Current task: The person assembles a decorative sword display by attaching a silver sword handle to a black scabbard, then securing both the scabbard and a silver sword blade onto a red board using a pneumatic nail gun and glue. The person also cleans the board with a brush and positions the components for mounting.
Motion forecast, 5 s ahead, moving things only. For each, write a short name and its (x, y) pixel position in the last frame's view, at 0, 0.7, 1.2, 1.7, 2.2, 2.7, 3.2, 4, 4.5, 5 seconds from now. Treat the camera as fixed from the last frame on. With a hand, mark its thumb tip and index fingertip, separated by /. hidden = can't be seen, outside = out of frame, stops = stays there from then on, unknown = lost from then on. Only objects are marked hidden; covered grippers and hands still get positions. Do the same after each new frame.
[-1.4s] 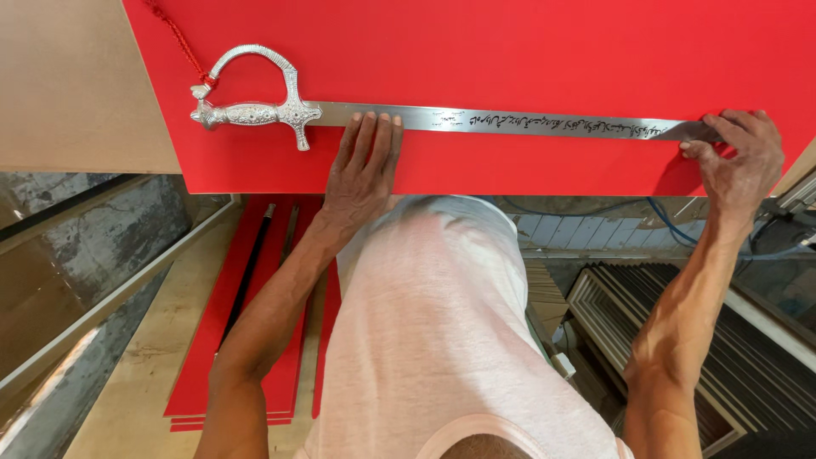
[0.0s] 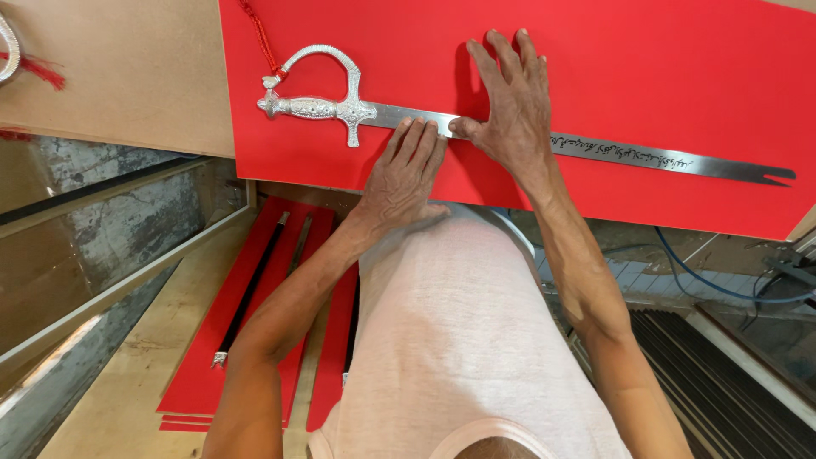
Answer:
silver sword with ornate handle and inscribed blade: (516, 139) (528, 144) (502, 156) (498, 167) (519, 158) (529, 141) (522, 123) (499, 145) (602, 152) (602, 152)
left hand: (450, 213)/(439, 135) (497, 67)/(471, 13) (467, 92)/(444, 43) (452, 95)/(426, 46) (463, 83)/(435, 37) (478, 63)/(452, 12) (469, 42)/outside (444, 77)/(428, 31) unknown
right hand: (450, 129)/(471, 48) (469, 127)/(528, 35) (680, 165)/(733, 145) (812, 172)/outside outside (810, 154)/outside (804, 150)/outside (773, 161)/outside (776, 159)/outside (792, 148)/outside

